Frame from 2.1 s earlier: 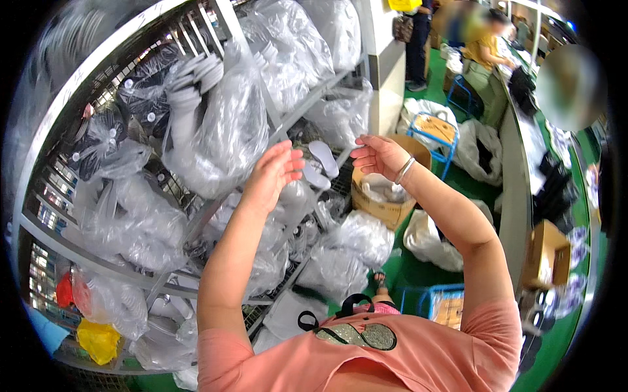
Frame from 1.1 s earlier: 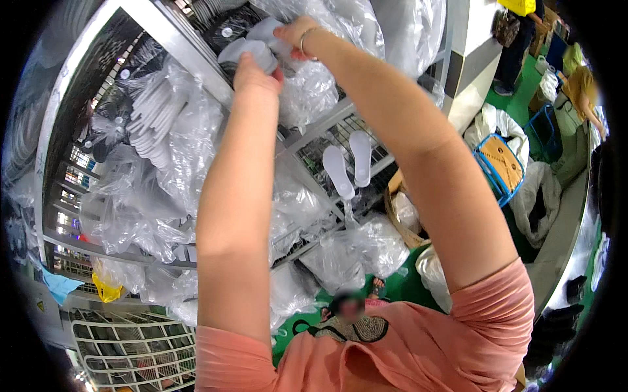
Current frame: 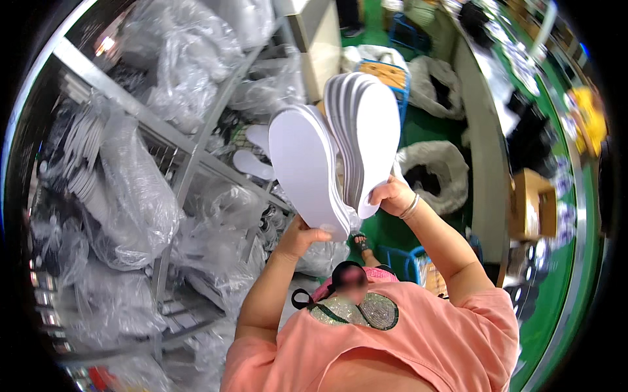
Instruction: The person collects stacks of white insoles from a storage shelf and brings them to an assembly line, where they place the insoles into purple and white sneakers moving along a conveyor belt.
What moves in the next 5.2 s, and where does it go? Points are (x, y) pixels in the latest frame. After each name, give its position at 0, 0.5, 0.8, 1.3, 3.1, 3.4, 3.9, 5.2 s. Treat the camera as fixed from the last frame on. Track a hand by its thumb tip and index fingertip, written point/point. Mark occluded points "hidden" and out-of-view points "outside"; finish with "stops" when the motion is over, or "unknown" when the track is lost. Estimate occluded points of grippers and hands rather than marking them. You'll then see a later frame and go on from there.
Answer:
stack of white insoles: (306, 171) (363, 299) (398, 347) outside outside outside outside outside
stack of white insoles: (365, 137) (476, 287) (474, 358) outside outside outside outside outside
left hand: (326, 236)/(333, 207) (321, 331)/(344, 318) (352, 359)/(377, 349) outside outside outside outside outside/(466, 390)
right hand: (377, 201)/(357, 184) (433, 321)/(433, 300) (428, 389)/(443, 370) outside outside outside outside outside

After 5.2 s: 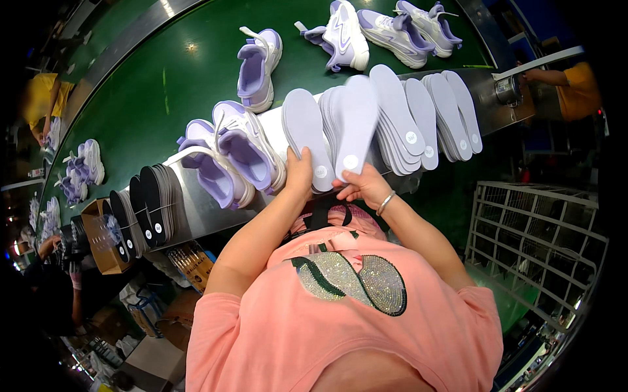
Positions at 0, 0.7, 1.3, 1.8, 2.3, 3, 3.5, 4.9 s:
stack of white insoles: (341, 132) (341, 129) (349, 134) (349, 134) (349, 134) (350, 123) (344, 123) (347, 141)
purple and white sneaker: (211, 165) (211, 165) (206, 162) (199, 160) (202, 153) (209, 130) (213, 162) (213, 154)
purple and white sneaker: (247, 147) (247, 147) (249, 147) (246, 153) (250, 148) (255, 136) (257, 142) (257, 142)
purple and white sneaker: (257, 69) (257, 69) (257, 69) (243, 64) (338, 40) (352, 33) stops
purple and white sneaker: (341, 36) (341, 36) (331, 28) (282, 47) (361, 21) (369, 22) stops
left hand: (304, 146)/(302, 142) (314, 145)/(291, 133) (253, 170)/(215, 176) (245, 177)/(218, 176) (242, 174)/(221, 176) (247, 157)/(222, 149) (201, 164)/(188, 151) (217, 153)/(216, 146)
right hand: (345, 172)/(341, 168) (345, 153)/(359, 134) (334, 58)/(328, 51) (251, 89)/(256, 72) (354, 30)/(361, 31) (314, 163)/(320, 149) (304, 151)/(324, 144) (230, 183)/(233, 180)

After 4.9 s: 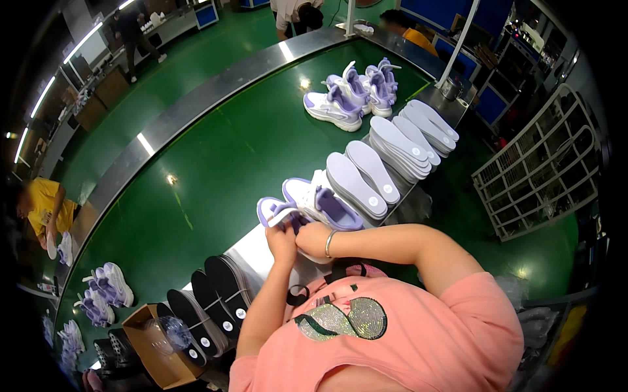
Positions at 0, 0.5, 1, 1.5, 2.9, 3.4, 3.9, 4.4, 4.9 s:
stack of white insoles: (354, 185) (354, 185) (354, 185) (354, 185) (354, 185) (354, 185) (369, 176) stops
stack of white insoles: (373, 171) (373, 171) (373, 171) (373, 171) (373, 171) (373, 171) (379, 156) (382, 160) (382, 160)
purple and white sneaker: (285, 223) (292, 225) (288, 223) (280, 228) (275, 235) stops
thick stack of white insoles: (397, 149) (397, 149) (397, 149) hidden (397, 165) (408, 145) stops
stack of white insoles: (417, 140) (417, 140) hidden hidden (412, 138) (419, 125) stops
left hand: (286, 222)/(282, 218) (291, 229)/(282, 215) (291, 228)/(282, 215) (283, 227)/(274, 214) (384, 130)/(373, 133) (356, 159)/(333, 152) (374, 176)/(342, 180) (379, 179)/(365, 171) (385, 192)/(372, 181)
right hand: (305, 245)/(306, 244) (300, 244)/(302, 242) (313, 252)/(312, 249) (314, 258)/(309, 249) (433, 156)/(432, 161) (429, 164)/(428, 153) (389, 178)/(385, 156) (420, 172)/(423, 171) (433, 273)/(432, 274)

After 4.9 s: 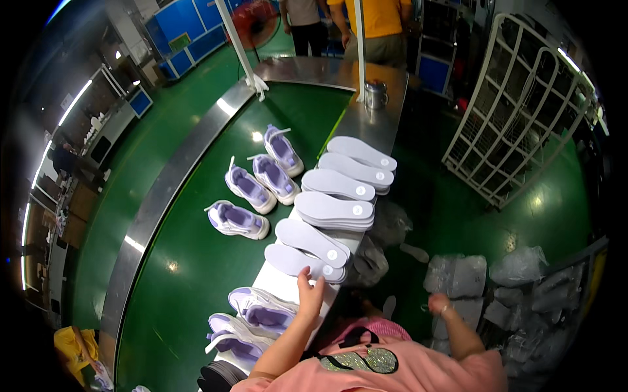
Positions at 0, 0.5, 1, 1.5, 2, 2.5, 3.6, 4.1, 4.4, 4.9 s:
single white insole with grey underside: (414, 253) (414, 253) (414, 253) (414, 253) (407, 280) (446, 276) (307, 219) (319, 206) stops
single white insole with grey underside: (389, 307) (389, 307) (389, 307) (414, 327) (420, 315) (468, 284) (371, 183) (353, 166) (331, 177) (351, 150)
left hand: (323, 278)/(308, 268) (331, 204)/(324, 199) (435, 263)/(431, 260) (404, 257)/(405, 246) (404, 290)/(399, 284) (445, 301)/(442, 291) (328, 214)/(318, 209) (336, 203)/(332, 197) stops
right hand: (427, 300)/(427, 301) (428, 322)/(428, 323) (427, 353)/(426, 355) (403, 346)/(413, 342) (412, 326)/(416, 324) (464, 288)/(458, 278) (385, 200)/(377, 185) (379, 169)/(373, 152) (361, 180)/(355, 168) (372, 145)/(371, 143)

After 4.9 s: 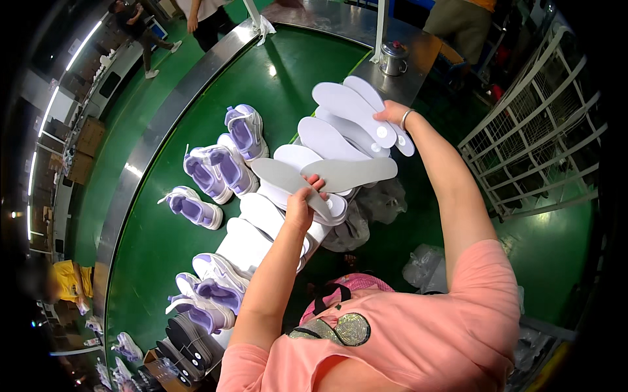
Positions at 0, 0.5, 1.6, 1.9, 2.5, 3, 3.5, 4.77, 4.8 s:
single white insole with grey underside: (290, 183) (296, 179) (298, 184) (293, 177) (288, 184) (264, 193) (258, 241) (235, 219) (235, 219)
single white insole with grey underside: (353, 112) (351, 127) (346, 125) (347, 119) (349, 122) (349, 127) (351, 130) (342, 144) (342, 144)
left hand: (309, 190)/(308, 176) (311, 190)/(310, 175) (310, 191)/(309, 177) (314, 183)/(314, 171) (313, 185)/(312, 173) (294, 191)/(292, 181) (281, 243)/(261, 242) (329, 136)/(317, 137) (329, 136)/(321, 137)
right hand: (372, 117)/(373, 113) (365, 129)/(375, 108) (352, 127)/(362, 103) (362, 119)/(371, 97) (368, 122)/(360, 113) (344, 129)/(340, 127) (346, 126)/(342, 126) (339, 135)/(338, 142) (339, 135)/(337, 142)

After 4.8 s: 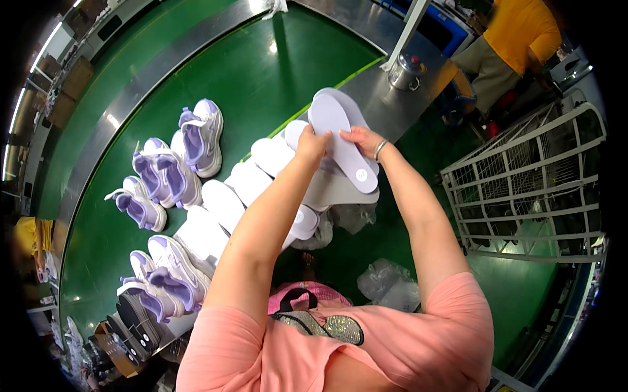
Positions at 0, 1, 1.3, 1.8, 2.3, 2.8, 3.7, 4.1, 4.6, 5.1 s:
single white insole with grey underside: (343, 142) (321, 136) (331, 137) (330, 133) (330, 133) hidden hidden hidden hidden hidden
single insole with grey underside: (339, 190) (339, 190) (339, 190) (345, 179) (301, 179) (341, 146) (339, 115) (350, 120) (355, 116) (344, 118)
left hand: (333, 130)/(322, 128) (301, 130)/(286, 118) (304, 130)/(292, 118) (324, 190)/(319, 151) (275, 151)/(279, 144) (313, 133)/(316, 119) (349, 162)/(345, 137) (351, 158)/(345, 139) (352, 159)/(347, 140) (345, 154)/(339, 139)
right hand: (342, 131)/(337, 138) (351, 137)/(356, 125) (346, 143)/(355, 129) (341, 159)/(344, 136) (343, 163)/(335, 149) (358, 140)/(349, 135) (352, 134)/(346, 119) (358, 135)/(356, 115) (356, 146)/(363, 127) (344, 144)/(347, 125)

